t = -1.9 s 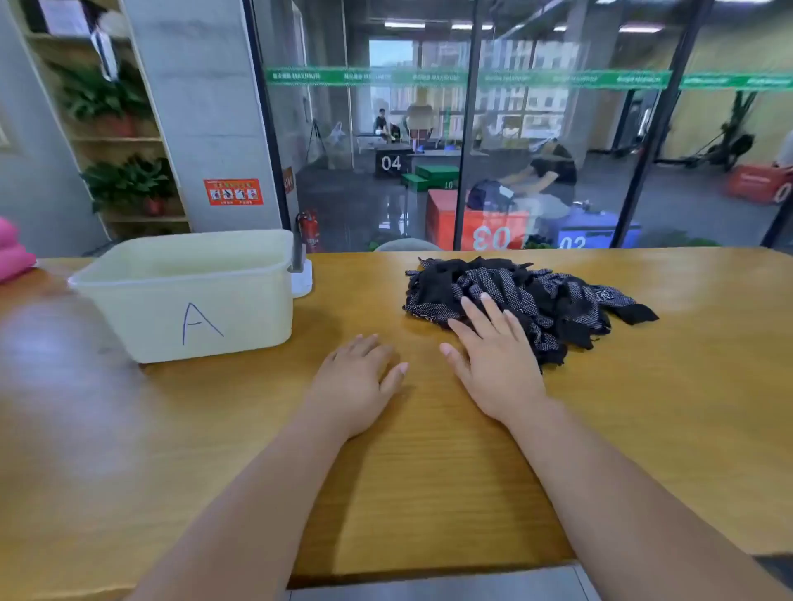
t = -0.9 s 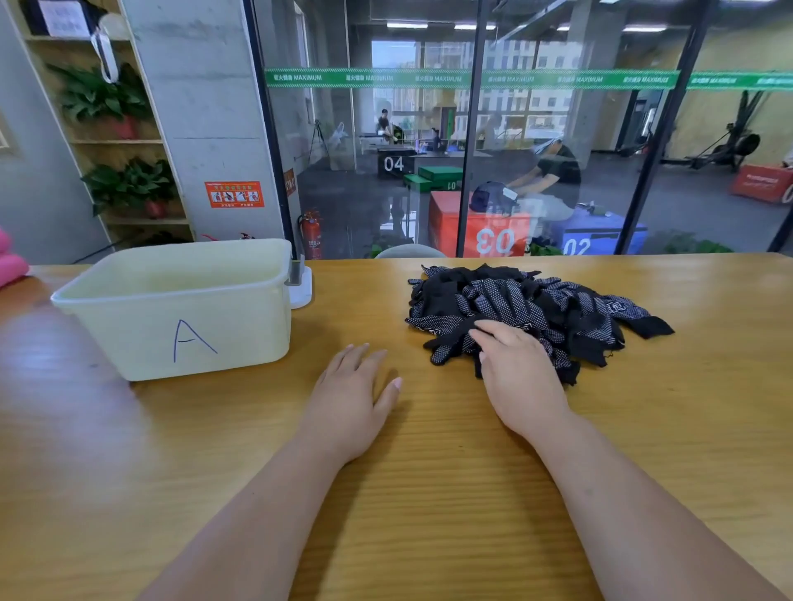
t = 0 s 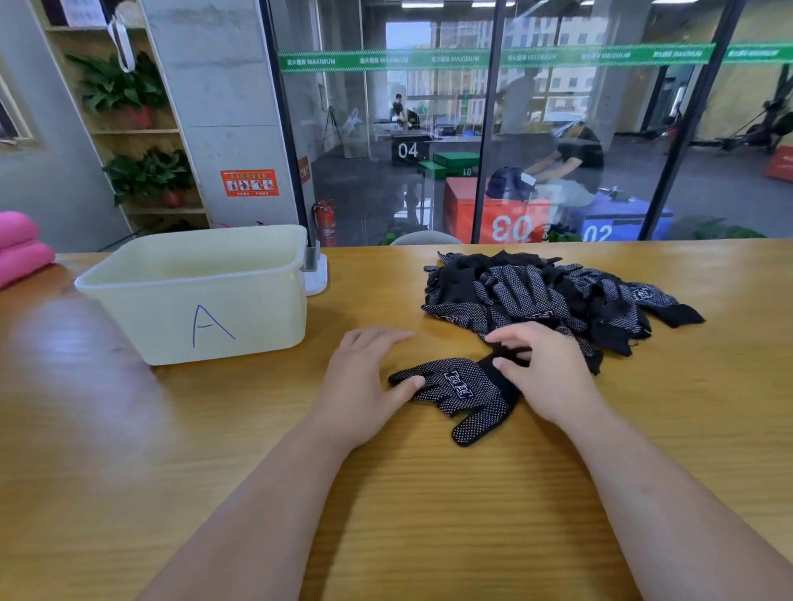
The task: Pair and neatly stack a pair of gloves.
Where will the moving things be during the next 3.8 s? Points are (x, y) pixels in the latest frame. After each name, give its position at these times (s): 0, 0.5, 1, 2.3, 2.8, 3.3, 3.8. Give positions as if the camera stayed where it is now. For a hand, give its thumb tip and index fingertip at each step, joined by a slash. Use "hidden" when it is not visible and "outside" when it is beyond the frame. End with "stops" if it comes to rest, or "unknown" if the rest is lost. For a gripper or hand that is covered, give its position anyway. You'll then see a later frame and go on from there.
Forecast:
black dotted work glove: (463, 389) (414, 388) (411, 367) (428, 377) (423, 390) (451, 410) (452, 409)
left hand: (421, 378)/(413, 334) (389, 355)/(389, 343) (361, 361)/(363, 350) (365, 364)/(365, 361) (368, 367)/(368, 364) (425, 381)/(424, 362) (431, 373)/(432, 356)
right hand: (497, 363)/(486, 340) (479, 393)/(447, 368) (447, 382)/(444, 375) (423, 402)/(417, 370) (394, 372)/(410, 337) (448, 357)/(446, 334) (517, 318)/(524, 298)

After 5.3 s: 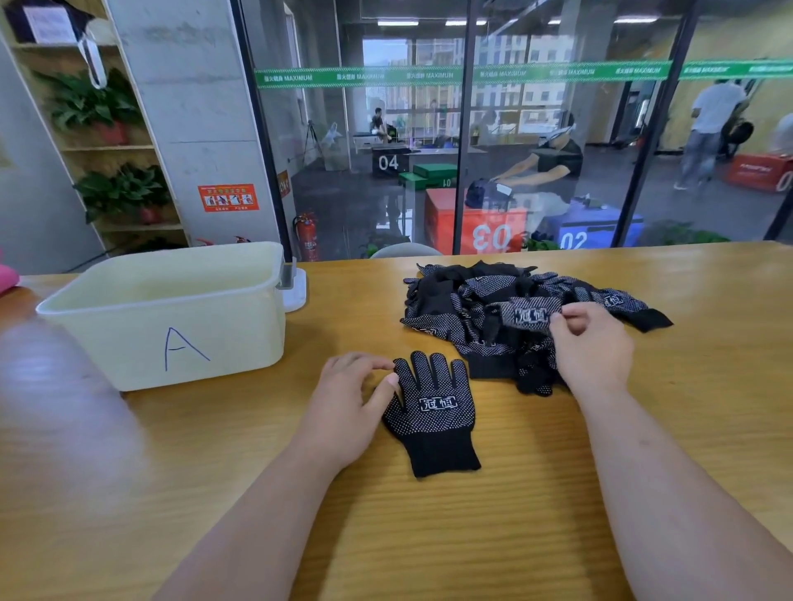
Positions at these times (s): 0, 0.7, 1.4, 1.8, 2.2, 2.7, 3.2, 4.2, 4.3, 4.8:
black dotted work glove: (434, 414) (434, 414) (434, 414) (434, 414) (434, 414) (446, 455) (403, 573) stops
black dotted work glove: (527, 315) (502, 323) (426, 377) (410, 378) (352, 389) (319, 430) (294, 447) (302, 463) (284, 483) (284, 483)
left hand: (392, 376)/(395, 366) (391, 376)/(394, 370) (393, 407)/(405, 355) (375, 402)/(387, 390) (311, 421)/(317, 411) (347, 456)/(337, 433) (308, 333)/(304, 345) (342, 450)/(340, 435) (337, 418)/(341, 398) (358, 410)/(325, 371)
right hand: (555, 313)/(559, 311) (505, 322)/(503, 320) (452, 325)/(432, 335) (433, 375)/(428, 347) (415, 408)/(413, 357) (459, 405)/(435, 397) (429, 420)/(418, 414) (419, 436)/(409, 414) (410, 408)/(408, 374) (383, 407)/(407, 365)

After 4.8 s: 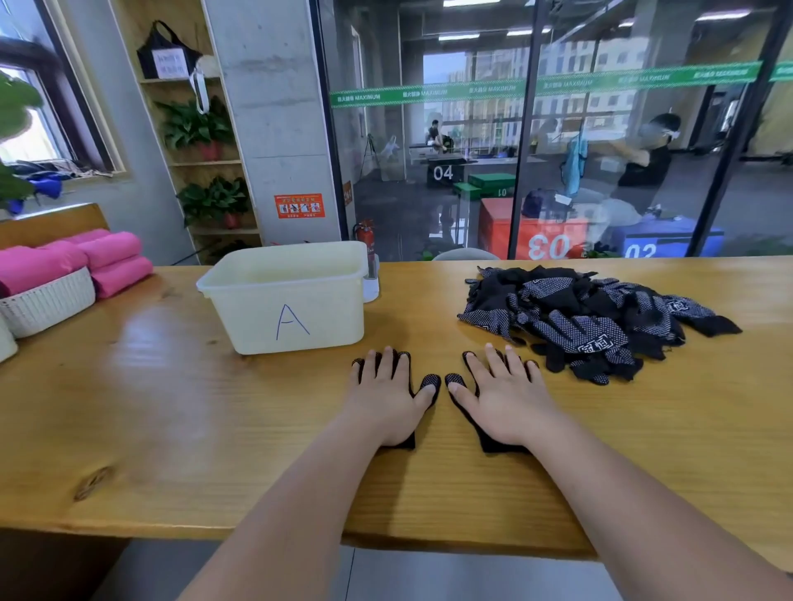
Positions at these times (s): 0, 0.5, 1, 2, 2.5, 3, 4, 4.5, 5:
black dotted work glove: (394, 399) (394, 399) (394, 399) (449, 388) (495, 393) (489, 390) (476, 336) (443, 377) (444, 387)
left hand: (431, 381)/(401, 350) (411, 409)/(397, 371) (403, 419)/(403, 400) (435, 375)/(430, 386) (476, 410)/(458, 365) (449, 433)/(433, 364) (427, 417)/(410, 356) (432, 416)/(404, 346) (439, 424)/(407, 352)
right hand: (453, 379)/(472, 349) (468, 419)/(465, 383) (474, 431)/(462, 421) (476, 413)/(466, 407) (540, 380)/(539, 387) (545, 365)/(540, 360) (479, 280)/(470, 270) (451, 406)/(442, 395) (456, 416)/(452, 405)

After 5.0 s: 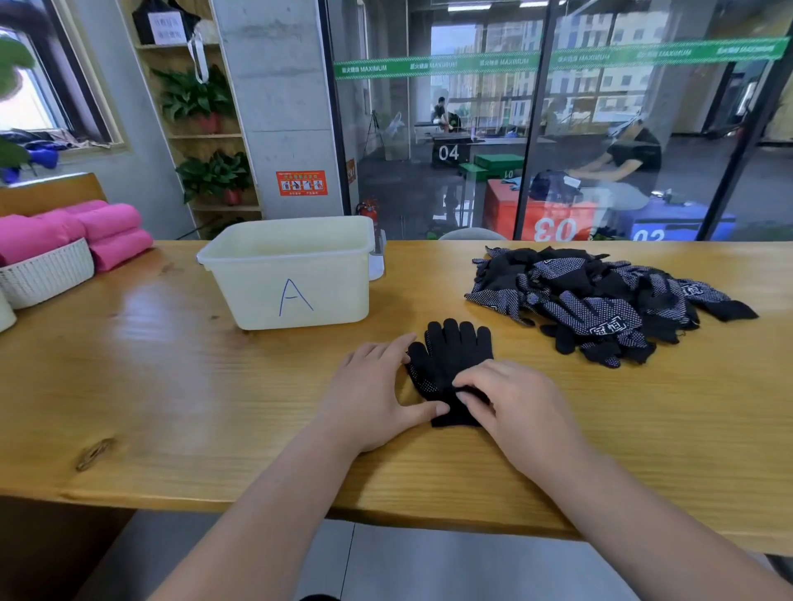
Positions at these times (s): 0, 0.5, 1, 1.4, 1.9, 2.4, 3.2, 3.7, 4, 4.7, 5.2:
black dotted work glove: (444, 387) (444, 387) (444, 387) (444, 387) (460, 377) (447, 382) (447, 382) (447, 382) (447, 382) (447, 382) (462, 378)
left hand: (447, 403)/(414, 330) (444, 406)/(413, 331) (424, 391)/(414, 336) (445, 409)/(437, 376) (438, 405)/(435, 407) (444, 396)/(436, 371) (409, 374)/(397, 333) (406, 363)/(399, 329) (417, 376)/(426, 342) (451, 401)/(438, 356) (455, 419)/(445, 401)
right hand: (464, 396)/(460, 385) (470, 412)/(460, 406) (468, 400)/(454, 399) (469, 434)/(467, 407) (474, 428)/(472, 408) (471, 418)/(487, 420) (412, 348)/(430, 320) (400, 345)/(425, 316) (431, 342)/(438, 318) (474, 402)/(470, 383) (477, 422)/(477, 404)

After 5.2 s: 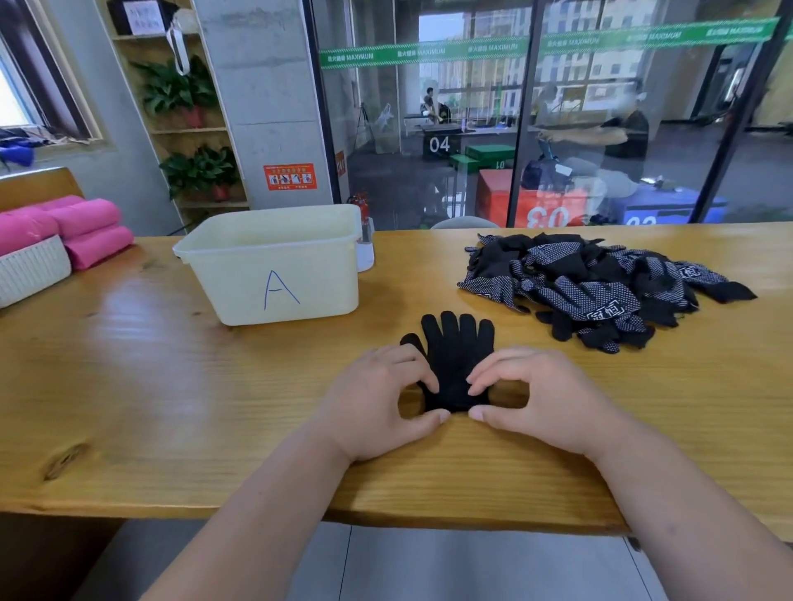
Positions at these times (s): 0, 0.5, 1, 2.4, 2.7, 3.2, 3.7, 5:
black dotted work glove: (455, 367) (453, 363) (454, 368) (449, 366) (448, 363) (452, 368) (458, 368) (447, 394)
black dotted work glove: (455, 362) (453, 358) (454, 363) (449, 362) (448, 360) (452, 365) (458, 365) (447, 391)
left hand: (449, 411)/(439, 392) (432, 386)/(434, 378) (430, 383)/(424, 375) (424, 365)/(428, 351) (425, 364)/(424, 353) (426, 356)/(420, 359) (414, 363)/(429, 352) (431, 370)/(422, 319)
right hand: (473, 414)/(472, 395) (467, 403)/(468, 380) (469, 379)/(476, 355) (476, 364)/(472, 349) (474, 369)/(463, 355) (482, 359)/(477, 336) (489, 353)/(488, 354) (457, 385)/(439, 348)

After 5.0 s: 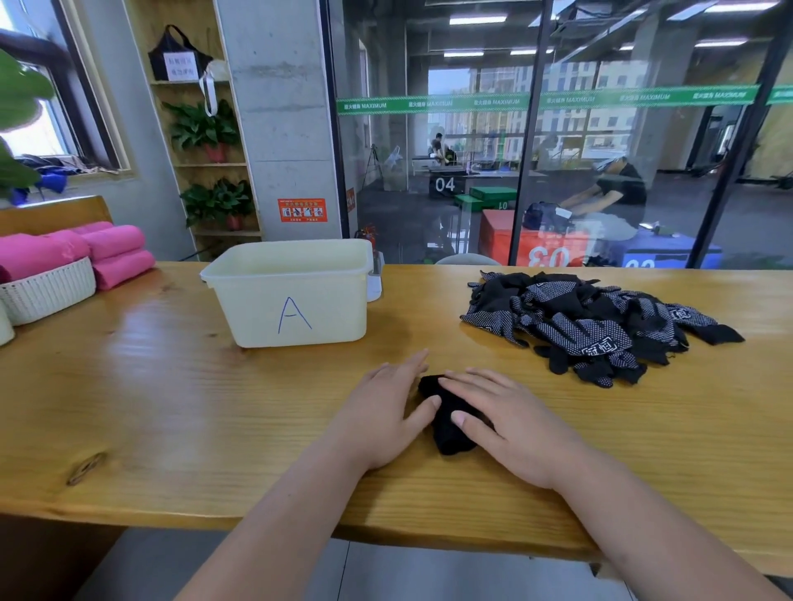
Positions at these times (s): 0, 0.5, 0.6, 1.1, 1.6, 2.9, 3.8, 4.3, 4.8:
black dotted work glove: (449, 418) (379, 417) (352, 413) (235, 390) (221, 366) stops
black dotted work glove: (449, 415) (379, 414) (351, 411) (234, 388) (220, 364) stops
black dotted work glove: hidden hidden hidden hidden hidden (491, 321) (491, 321) (486, 332) (470, 337)
left hand: (434, 396)/(426, 347) (333, 399)/(329, 369) (294, 396)/(290, 372) (192, 375)/(193, 365) (195, 375)/(195, 360) (437, 387)/(425, 359) (450, 363)/(440, 342) (447, 362)/(438, 341) (441, 363)/(445, 338)
right hand: (458, 410)/(442, 375) (385, 432)/(375, 388) (354, 428)/(348, 383) (229, 400)/(237, 360) (210, 375)/(224, 343) (467, 386)/(478, 350) (483, 361)/(462, 345) (478, 358)/(477, 340) (495, 372)/(475, 347)

